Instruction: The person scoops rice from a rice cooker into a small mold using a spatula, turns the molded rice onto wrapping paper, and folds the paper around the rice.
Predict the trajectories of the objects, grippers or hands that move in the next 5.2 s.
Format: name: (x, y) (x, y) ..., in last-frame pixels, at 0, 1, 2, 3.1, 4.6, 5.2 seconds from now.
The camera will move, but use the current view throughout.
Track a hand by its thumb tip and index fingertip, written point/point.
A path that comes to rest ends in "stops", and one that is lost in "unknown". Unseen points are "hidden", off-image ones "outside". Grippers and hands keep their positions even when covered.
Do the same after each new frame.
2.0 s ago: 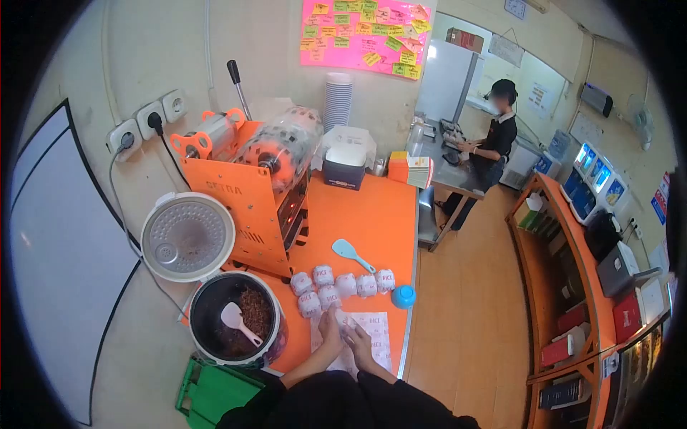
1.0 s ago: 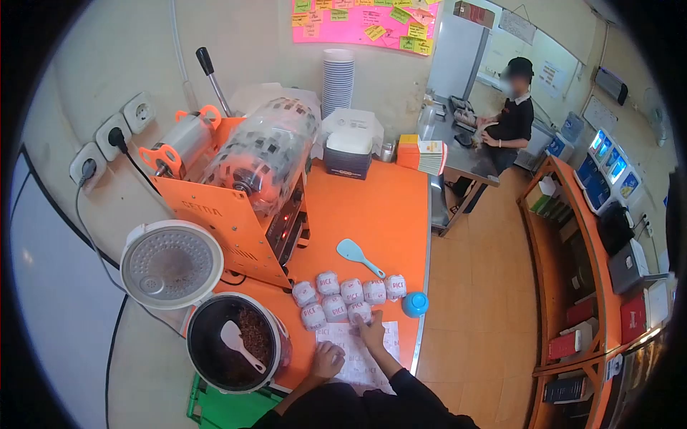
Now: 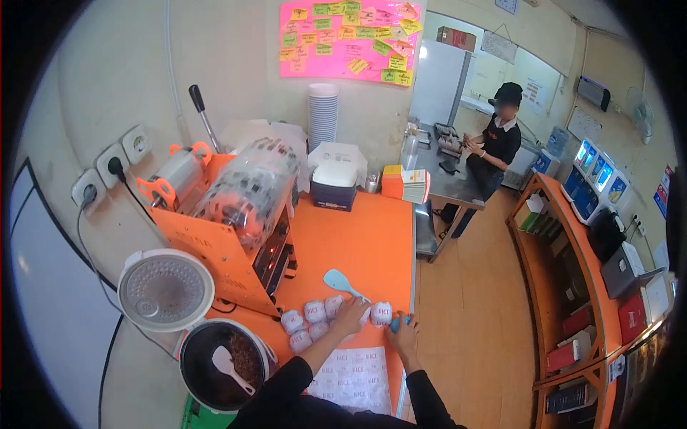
small blue rice mold: (400, 323) (402, 326) (327, 388) (307, 419) outside outside
pale pink rice spatula: (230, 367) (230, 367) (230, 367) (230, 367) (215, 351) (227, 337)
wrapped rice packet: (381, 313) (363, 325) (361, 329) (361, 329) hidden hidden
left hand: (361, 319)/(369, 304) (356, 314)/(360, 290) (341, 402)/(323, 373) (315, 428)/(300, 405) outside/(228, 421) outside/(222, 411)
right hand: (385, 329)/(398, 309) (361, 333)/(367, 313) (332, 374)/(340, 360) (289, 351)/(283, 333) (222, 352)/(221, 346) (225, 348)/(228, 342)

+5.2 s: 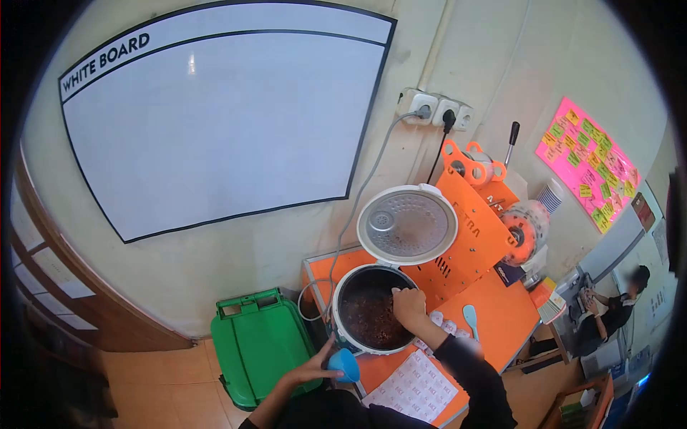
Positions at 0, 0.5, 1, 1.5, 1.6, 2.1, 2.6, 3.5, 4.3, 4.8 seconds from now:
small blue rice mold: (343, 366) (358, 374) (346, 377) (350, 371) (345, 368) (345, 363) (346, 363) (372, 302) (371, 284) (347, 279)
pale pink rice spatula: (396, 293) (382, 306) (364, 296) (367, 306) (380, 286) (370, 318) (376, 315) (405, 303) (373, 288) (360, 307)
molded brown rice portion: hidden hidden hidden hidden hidden hidden hidden (394, 295) (371, 283) (349, 278)
left hand: (343, 375)/(331, 335) (357, 386)/(349, 349) (342, 388)/(335, 345) (343, 381)/(335, 341) (341, 382)/(333, 340) (340, 375)/(336, 337) (342, 374)/(337, 338) (376, 298)/(362, 285) (362, 273)/(363, 267) (327, 273)/(338, 263)
right hand: (395, 299)/(400, 297) (381, 303)/(396, 307) (379, 309)/(379, 304) (374, 305)/(382, 302) (383, 292)/(389, 288) (376, 316)/(376, 314) (374, 312)/(375, 315) (415, 304)/(415, 311) (384, 298)/(388, 295) (377, 307)/(381, 305)

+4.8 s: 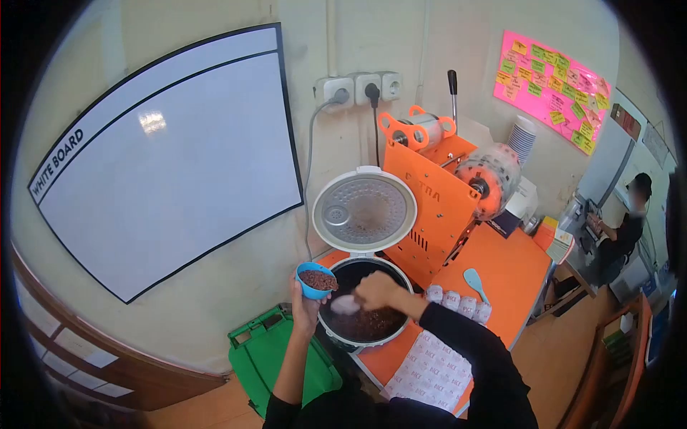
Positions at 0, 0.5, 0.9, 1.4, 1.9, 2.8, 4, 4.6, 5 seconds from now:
small blue rice mold: (316, 281) (290, 285) (291, 287) (330, 288) (369, 298) (358, 295) (355, 290) (362, 300) (355, 288)
pale pink rice spatula: (348, 304) (364, 315) (358, 310) (388, 280) (382, 302) (380, 273) (379, 293) (358, 301) (366, 281)
molded brown rice portion: (318, 280) (291, 283) (293, 285) (336, 286) (344, 287) (358, 290) (356, 284) (365, 296) (353, 281)
left hand: (293, 280)/(305, 268) (272, 294)/(276, 278) (275, 298)/(280, 284) (314, 280)/(322, 271) (359, 276)/(365, 288) (363, 315)/(345, 275) (349, 292)/(346, 273) (356, 299)/(356, 283) (347, 269)/(369, 282)
right hand: (361, 300)/(365, 296) (367, 310)/(370, 306) (358, 306)/(363, 308) (398, 280)/(406, 287) (391, 317)/(401, 317) (400, 285)/(398, 278) (403, 306)/(393, 300) (381, 313)/(371, 303) (390, 297)/(382, 286)

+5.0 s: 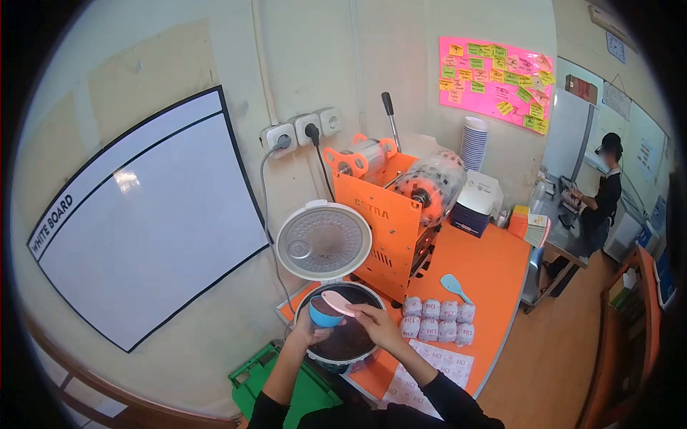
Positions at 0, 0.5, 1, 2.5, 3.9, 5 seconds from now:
small blue rice mold: (326, 311) (314, 314) (351, 342) (476, 353) (484, 336) (484, 336)
pale pink rice spatula: (341, 305) (340, 314) (342, 323) stops
molded brown rice portion: (324, 306) (314, 311) (352, 342) (424, 382) (424, 382) hidden
left hand: (317, 296)/(339, 304) (293, 299)/(317, 304) (359, 367)/(332, 323) (392, 410)/(398, 407) (395, 395)/(401, 392) (394, 362)/(396, 366)
right hand: (356, 313)/(349, 305) (357, 324)/(348, 316) (377, 324)/(363, 340) (470, 349)/(485, 344) (443, 401)/(444, 399) (417, 393)/(426, 376)

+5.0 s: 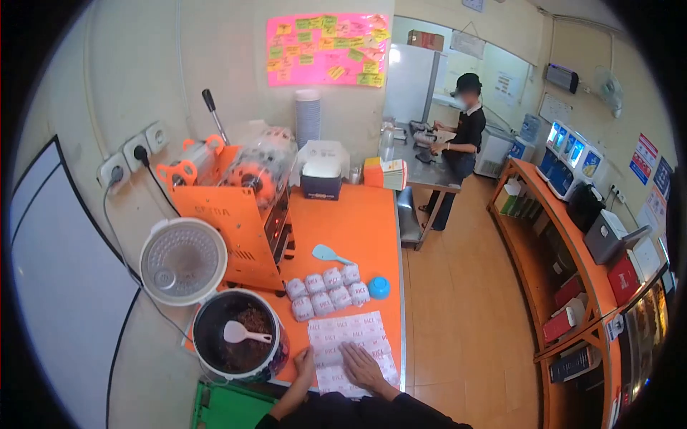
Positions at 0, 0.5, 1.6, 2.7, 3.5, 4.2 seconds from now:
left hand: (309, 347)/(313, 350) (311, 365)/(314, 364) (345, 344)/(347, 337) (329, 359)/(331, 354) (335, 361)/(332, 353) (353, 342)/(345, 339)
right hand: (345, 365)/(343, 347) (346, 364)/(344, 346) (354, 367)/(346, 350) (365, 351)/(361, 342) (361, 352)/(360, 347) (364, 357)/(364, 340)

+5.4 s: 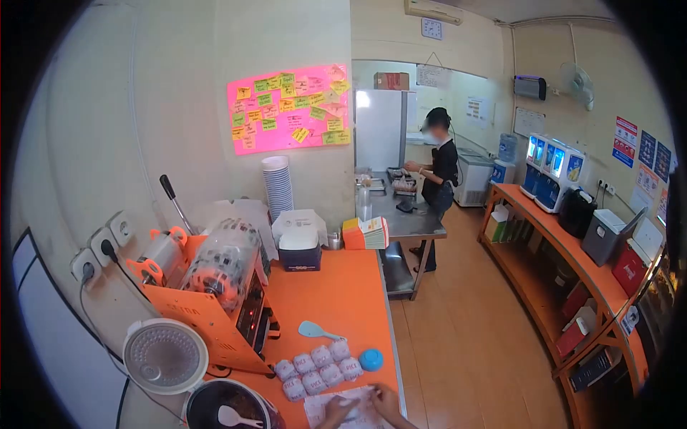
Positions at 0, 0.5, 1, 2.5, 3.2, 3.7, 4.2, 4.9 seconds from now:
small blue rice mold: (371, 359) (376, 348) (415, 364) outside outside outside outside outside
pale pink rice spatula: (235, 418) (235, 418) (235, 418) (228, 417) (226, 401) (236, 418) (242, 427) (241, 422)
printed wrapping paper sheet: (350, 406) hidden hidden (336, 367) hidden hidden hidden hidden
left hand: (353, 401)/(346, 398) (399, 386)/(394, 381) (390, 383)/(391, 367) outside outside outside outside outside
right hand: (369, 396)/(368, 387) (372, 359)/(376, 339) (410, 371)/(424, 355) (243, 423)/(234, 415) (230, 400)/(226, 396) (234, 411)/(233, 407) (235, 424)/(236, 422) (232, 423)/(239, 419)

